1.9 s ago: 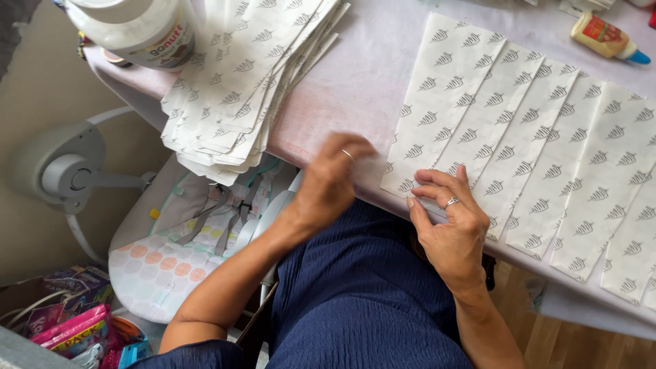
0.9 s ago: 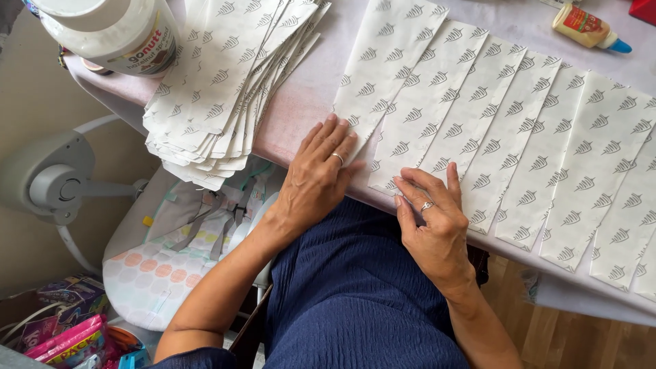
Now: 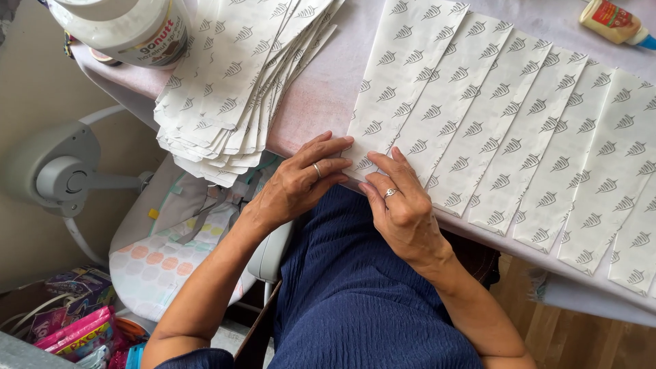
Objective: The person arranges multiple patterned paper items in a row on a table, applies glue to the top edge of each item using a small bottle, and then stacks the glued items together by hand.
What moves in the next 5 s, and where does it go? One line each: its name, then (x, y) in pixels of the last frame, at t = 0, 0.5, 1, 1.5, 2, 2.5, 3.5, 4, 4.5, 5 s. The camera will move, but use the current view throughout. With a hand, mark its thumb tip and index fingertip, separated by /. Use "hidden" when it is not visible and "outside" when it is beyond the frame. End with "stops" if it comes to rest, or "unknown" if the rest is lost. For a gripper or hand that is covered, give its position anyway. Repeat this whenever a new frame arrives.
white patterned paper bag: (226, 56) (226, 56) (226, 56) (237, 40) (368, 65) (350, 68) (352, 75) (356, 72) (369, 68) (435, 154)
left hand: (348, 176)/(352, 163) (355, 166)/(350, 164) (320, 149)/(340, 144) (225, 86)/(230, 74) (359, 159)/(342, 132) (330, 162)/(324, 133) (306, 154)/(308, 150) (321, 151)/(307, 140) (301, 138)/(314, 132) (379, 161)/(391, 159)
right hand: (360, 181)/(368, 174) (365, 171)/(371, 177) (372, 178)/(375, 178) (373, 178)/(373, 179) (371, 177)/(366, 159) (370, 173)/(359, 156) (314, 160)/(321, 159) (325, 156)/(329, 157) (341, 159)/(334, 147) (612, 15)/outside

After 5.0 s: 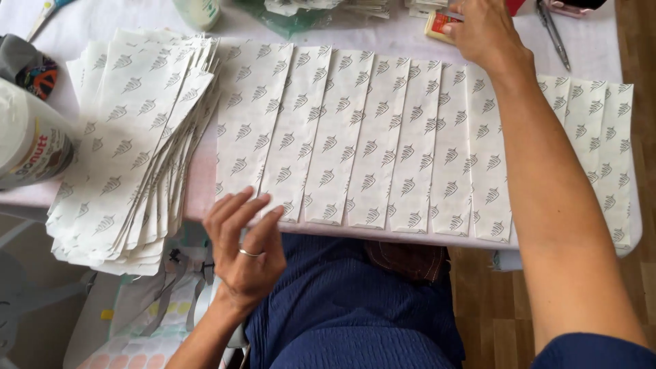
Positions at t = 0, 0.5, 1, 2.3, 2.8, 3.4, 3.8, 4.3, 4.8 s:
small glue bottle with blue tip: (447, 28) outside outside outside outside outside outside outside outside
left hand: (271, 216)/(280, 211) (520, 203)/(537, 190) (585, 222)/(597, 240) (597, 260)/(602, 236) (596, 259)/(602, 234) (599, 261)/(604, 233) (616, 255)/(607, 236) (598, 232)/(610, 234) (612, 223)/(634, 228)
right hand: (444, 29)/(453, 5) outside outside outside outside outside outside outside outside

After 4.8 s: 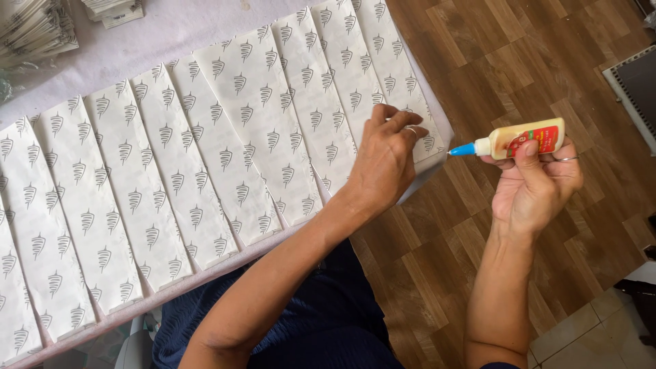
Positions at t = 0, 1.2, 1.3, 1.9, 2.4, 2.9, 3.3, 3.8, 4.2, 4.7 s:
small glue bottle with blue tip: (518, 140) (457, 155) (441, 155) (462, 156) (384, 175) (417, 169) (395, 173) (386, 176) (335, 193) (373, 187)
left hand: (401, 136)/(424, 129) (375, 167)/(386, 156) (367, 165)/(386, 156) (345, 168)/(343, 176) (342, 213)/(339, 181) (341, 197)/(338, 181) (324, 185)/(340, 185) (298, 210)/(288, 214) (292, 237)/(290, 207) (289, 220)/(290, 206)
right hand: (525, 141)/(535, 140) (459, 157)/(483, 150) (443, 157)/(463, 151) (468, 159)/(483, 154) (388, 179)/(407, 164) (423, 172)/(445, 156) (400, 177)/(420, 161) (390, 180)/(408, 165) (338, 201)/(356, 180) (376, 193)/(397, 172)

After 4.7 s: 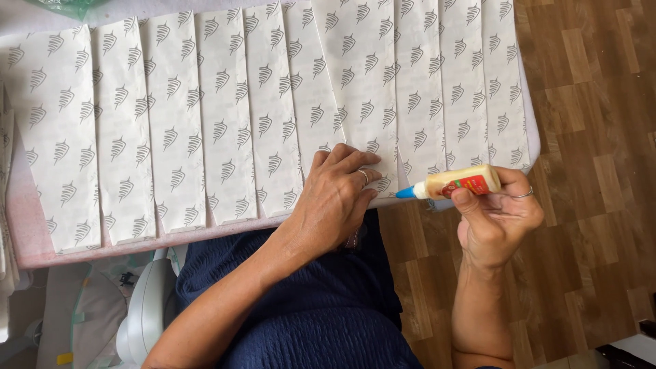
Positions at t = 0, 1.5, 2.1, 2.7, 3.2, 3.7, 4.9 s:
small glue bottle with blue tip: (456, 183) (364, 186) (390, 185) (411, 185) (344, 189) (337, 192) (299, 196)
left hand: (371, 192)/(376, 179) (321, 218)/(328, 190) (319, 195)/(327, 192) (298, 192)/(327, 188) (272, 219)/(267, 205) (274, 219)/(266, 205) (229, 224)/(226, 211)
right hand: (461, 191)/(486, 175) (365, 194)/(386, 176) (389, 193)/(414, 176) (416, 189)/(436, 177) (340, 195)/(365, 178) (331, 200)/(356, 180) (297, 203)/(322, 182)

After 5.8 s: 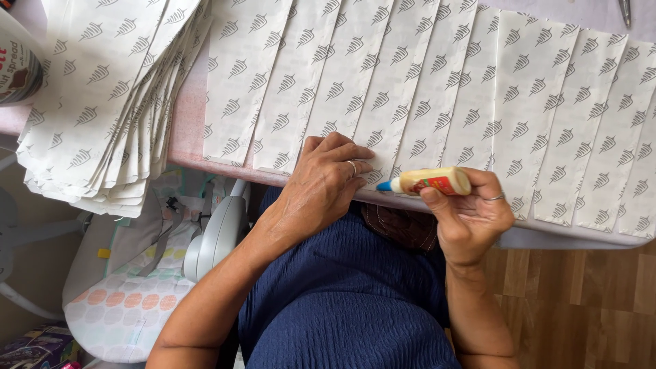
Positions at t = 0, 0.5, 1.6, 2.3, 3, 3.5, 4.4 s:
small glue bottle with blue tip: (428, 182) (438, 185) (372, 166) (366, 167) (314, 157) (328, 160) (338, 157)
left hand: (366, 182)/(369, 173) (349, 168)/(368, 175) (314, 186)/(316, 165) (297, 159)/(316, 166) (260, 184)/(260, 159) (265, 177)/(260, 158) (229, 151)/(250, 151)
right hand: (424, 189)/(452, 176) (436, 191)/(466, 179) (366, 176)/(391, 159) (362, 174)/(387, 159) (306, 167)/(331, 148) (329, 168)/(349, 148) (339, 163)/(364, 145)

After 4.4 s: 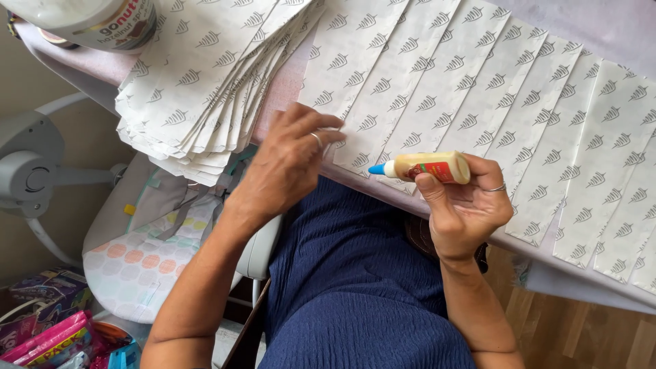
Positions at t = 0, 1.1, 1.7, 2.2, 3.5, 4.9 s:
small glue bottle with blue tip: (425, 168) (326, 131) (359, 140) (312, 128) hidden outside
left hand: (324, 141)/(344, 145) (287, 157)/(300, 130) (296, 148)/(297, 127) (278, 133)/(299, 129) (507, 178)/(523, 165) outside
right hand: (427, 174)/(455, 162) (320, 138)/(342, 120) (352, 148)/(381, 129) (310, 136)/(332, 119) unknown

